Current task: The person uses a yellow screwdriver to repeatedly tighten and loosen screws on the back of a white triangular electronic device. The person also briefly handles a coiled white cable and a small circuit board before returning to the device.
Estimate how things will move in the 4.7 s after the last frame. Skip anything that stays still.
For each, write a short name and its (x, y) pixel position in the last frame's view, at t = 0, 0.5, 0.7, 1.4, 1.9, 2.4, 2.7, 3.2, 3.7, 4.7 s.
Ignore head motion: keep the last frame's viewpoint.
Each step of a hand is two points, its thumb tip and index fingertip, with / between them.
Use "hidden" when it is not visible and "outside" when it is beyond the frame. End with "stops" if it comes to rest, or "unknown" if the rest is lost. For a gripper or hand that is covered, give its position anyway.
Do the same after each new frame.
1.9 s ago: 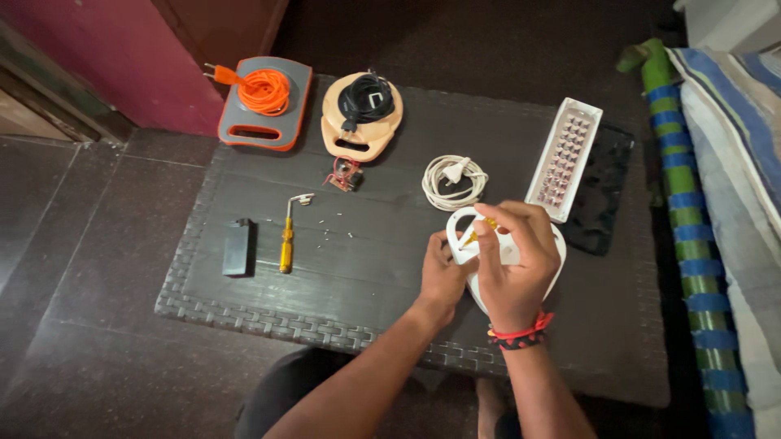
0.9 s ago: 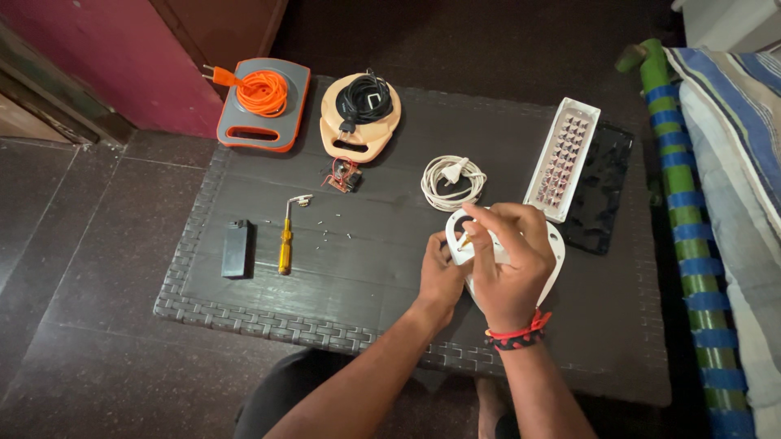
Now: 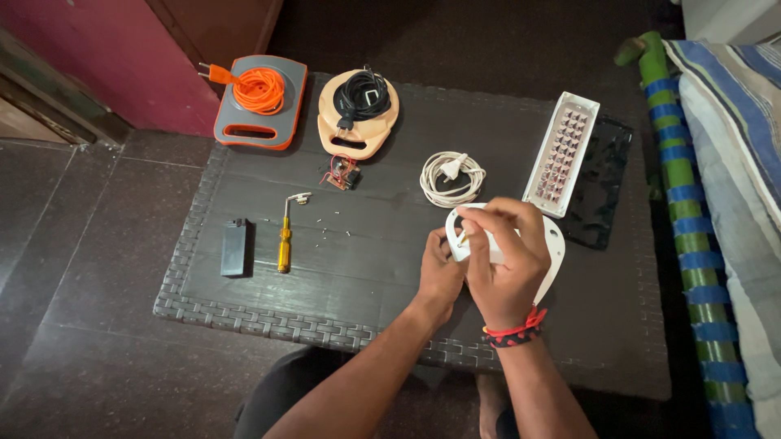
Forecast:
yellow screwdriver: (469, 234) (465, 234) (471, 228) (477, 226) (476, 227) (475, 229) (477, 232) (480, 224) (489, 219) (505, 218)
right hand: (471, 217)/(467, 204) (470, 218)/(467, 202) (481, 218)/(470, 200) (479, 214)/(479, 192) (483, 216)/(479, 199) (488, 214)/(474, 199) (475, 217)/(476, 205) (486, 210)/(487, 188) (506, 209)/(505, 173) (530, 204)/(536, 173)

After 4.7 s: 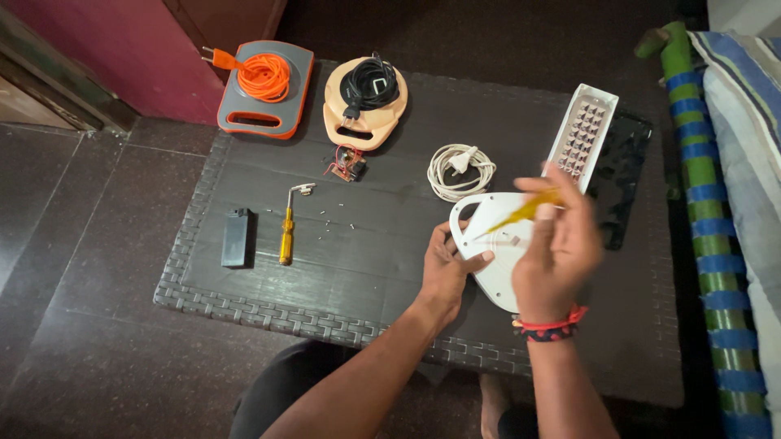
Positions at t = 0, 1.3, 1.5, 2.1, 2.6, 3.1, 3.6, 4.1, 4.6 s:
yellow screwdriver: (520, 215) (530, 215) (517, 215) (500, 218) (486, 222) (484, 226) (471, 230) (478, 229) (481, 221)
left hand: (492, 256)/(466, 223) (483, 271)/(471, 237) (480, 268)/(465, 238) (481, 271)/(465, 239) (480, 267)/(465, 238) (479, 260)/(466, 240) (479, 260)/(472, 237) stops
right hand: (547, 201)/(554, 168) (549, 200)/(563, 172) (534, 205)/(549, 171) (511, 208)/(518, 174) (476, 212)/(496, 192) (475, 211)/(490, 200) (472, 214)/(464, 202) (482, 211)/(486, 192) (494, 204)/(480, 189)

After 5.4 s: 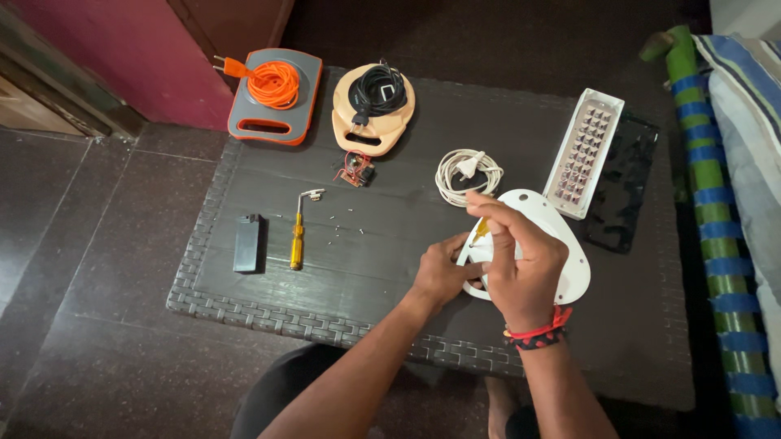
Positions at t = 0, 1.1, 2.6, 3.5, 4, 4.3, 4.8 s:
yellow screwdriver: (482, 228) (486, 232) (493, 231) (375, 208) (375, 208) (375, 208) (379, 215)
left hand: (489, 266)/(484, 239) (492, 269)/(485, 235) (494, 266)/(486, 234) (486, 259)/(482, 239) (455, 241)/(455, 229) (345, 215)/(352, 204) (331, 215)/(328, 206)
right hand: (491, 213)/(477, 205) (482, 231)/(478, 211) (496, 229)/(483, 217) (485, 256)/(449, 233) (449, 235)/(422, 211) (400, 223)/(384, 186) (394, 225)/(399, 209)

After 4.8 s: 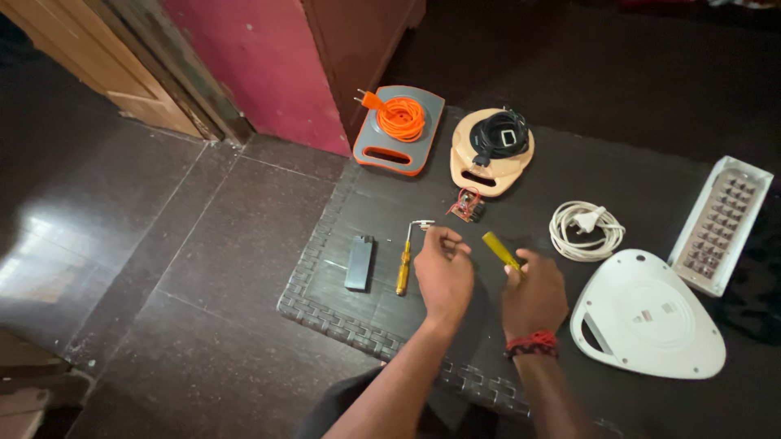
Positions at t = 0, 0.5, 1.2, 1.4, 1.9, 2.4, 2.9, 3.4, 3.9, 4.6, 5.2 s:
white triangular device: (644, 317) (644, 317) (644, 317) (644, 317) (642, 312) (663, 312) (662, 305) (660, 307) stops
yellow screwdriver: (506, 256) (523, 262) (535, 317) (583, 311) (676, 312) (723, 304) (701, 294) (692, 298) (693, 303) (685, 302) (686, 307)
left hand: (457, 247)/(456, 239) (503, 262)/(497, 254) (500, 274)/(494, 255) (527, 291)/(524, 277) (583, 306)/(574, 307) (608, 323)/(597, 302) (608, 319)/(600, 294) (605, 322)/(597, 297) stops
right hand: (511, 266)/(518, 252) (515, 280)/(525, 256) (526, 313)/(565, 270) (571, 307)/(630, 273) (663, 301)/(747, 294) (713, 299)/outside (671, 288)/(734, 274) (662, 286)/(724, 280) (661, 288)/(721, 289) (653, 285)/(690, 296) (675, 296)/(678, 282)

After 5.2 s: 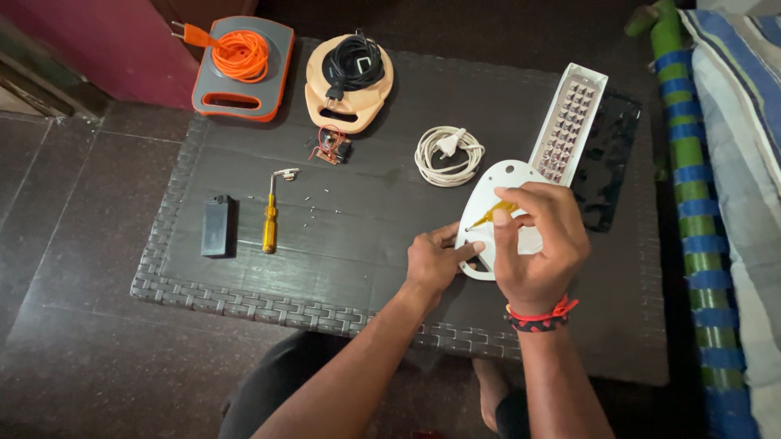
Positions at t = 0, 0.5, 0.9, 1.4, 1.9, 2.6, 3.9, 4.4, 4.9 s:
yellow screwdriver: (494, 213) (505, 210) (502, 206) (494, 210) (489, 217) (493, 214) (491, 214) (489, 216) (554, 210)
left hand: (481, 246)/(476, 227) (482, 245)/(475, 225) (481, 246)/(476, 227) (480, 246)/(475, 228) (476, 248)/(475, 228) (476, 247)/(475, 229) (478, 245)/(474, 227) (479, 246)/(475, 228) (481, 231)/(456, 221)
right hand: (504, 205)/(504, 190) (531, 196)/(523, 178) (529, 189)/(521, 168) (517, 206)/(503, 184) (508, 209)/(494, 192) (504, 195)/(504, 182) (497, 203)/(491, 188) (501, 199)/(495, 180) (610, 196)/(623, 168)

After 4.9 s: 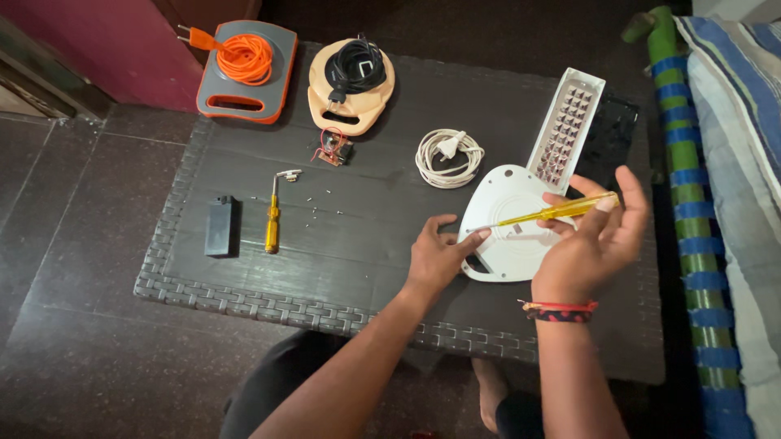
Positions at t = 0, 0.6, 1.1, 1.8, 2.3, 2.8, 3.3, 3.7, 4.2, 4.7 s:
white triangular device: (519, 227) (517, 240) (517, 247) (509, 247) (502, 246) (504, 230) (506, 231) stops
yellow screwdriver: (552, 212) (544, 229) (537, 240) (543, 202) (518, 200) (488, 210) (481, 222) (477, 219) (474, 215) (483, 214)
left hand: (479, 233)/(455, 223) (433, 200)/(442, 197) (494, 239)/(470, 213) (483, 243)/(469, 217) (482, 245)/(472, 214) (480, 242)/(462, 213) (482, 241)/(467, 214) stops
right hand: (607, 199)/(619, 172) (604, 210)/(603, 187) (589, 232)/(586, 218) (565, 195)/(594, 172) (521, 189)/(553, 164) (485, 196)/(504, 176) (482, 207)/(496, 200) (479, 207)/(491, 186) (468, 208)/(473, 188) (501, 201)/(493, 182)

